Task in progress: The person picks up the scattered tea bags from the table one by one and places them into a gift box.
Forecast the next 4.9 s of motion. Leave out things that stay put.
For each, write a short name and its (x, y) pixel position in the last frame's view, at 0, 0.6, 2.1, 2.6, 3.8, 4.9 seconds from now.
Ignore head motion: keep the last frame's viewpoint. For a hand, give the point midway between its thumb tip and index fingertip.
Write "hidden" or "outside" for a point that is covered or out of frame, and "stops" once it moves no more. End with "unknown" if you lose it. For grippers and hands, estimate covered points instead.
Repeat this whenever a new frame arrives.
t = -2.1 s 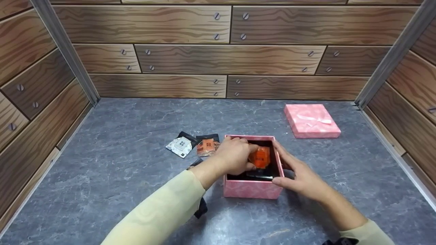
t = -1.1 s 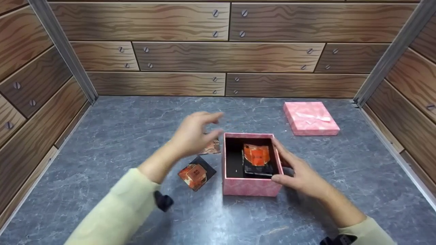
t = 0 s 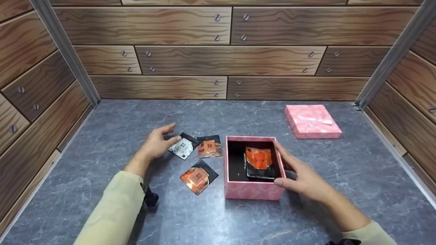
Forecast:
white and black tea bag: (184, 146) (183, 145) (182, 144) (182, 144) (173, 134) (191, 122)
left hand: (185, 133) (188, 140) (186, 141) (185, 139) (177, 132) (194, 118)

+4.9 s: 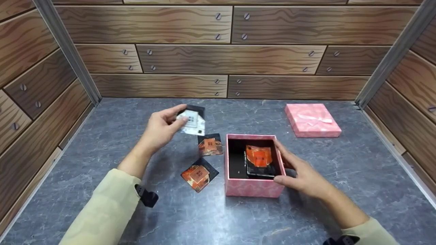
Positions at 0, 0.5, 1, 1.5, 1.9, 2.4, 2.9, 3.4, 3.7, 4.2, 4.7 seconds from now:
white and black tea bag: (191, 120) (225, 128) (248, 144) (258, 154) (260, 158) stops
left hand: (194, 116) (230, 124) (254, 140) (265, 150) (268, 155) (266, 158) (262, 164) (261, 165) (263, 161) (245, 135) (206, 142)

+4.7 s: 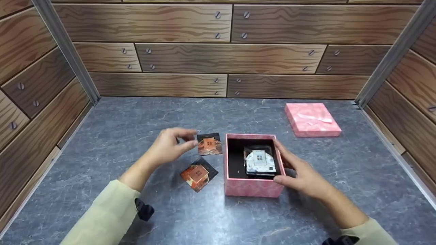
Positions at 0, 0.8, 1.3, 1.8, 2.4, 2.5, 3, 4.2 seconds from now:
copper and black tea bag: (199, 174) (199, 174) (200, 174) (200, 174) (199, 171) (199, 171) (197, 172) (225, 134)
left hand: (205, 141) (207, 165) (209, 166) (208, 168) (207, 165) (206, 164) (206, 161) (226, 133)

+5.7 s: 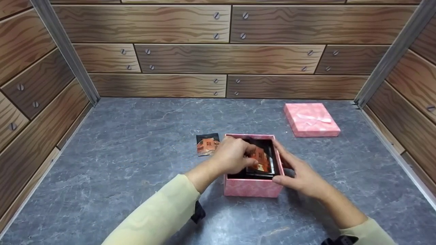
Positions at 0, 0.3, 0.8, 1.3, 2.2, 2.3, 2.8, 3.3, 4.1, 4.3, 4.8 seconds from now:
copper and black tea bag: (208, 144) (208, 144) (208, 144) (208, 144) (208, 144) (208, 144) (209, 143) (209, 143) (203, 129) (205, 122) (229, 129)
left hand: (261, 164) (258, 167) (258, 168) (263, 158) (214, 132) (214, 135) (214, 144) (215, 144) (209, 134) (212, 126) (233, 130)

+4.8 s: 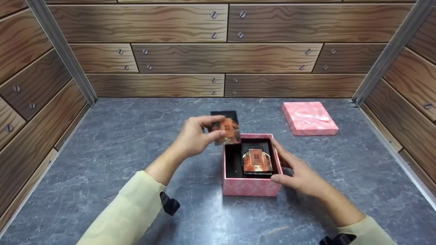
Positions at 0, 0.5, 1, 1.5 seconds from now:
copper and black tea bag: (226, 128) (253, 150) (260, 157) (259, 158)
left hand: (232, 129) (259, 149) (266, 155) (260, 160)

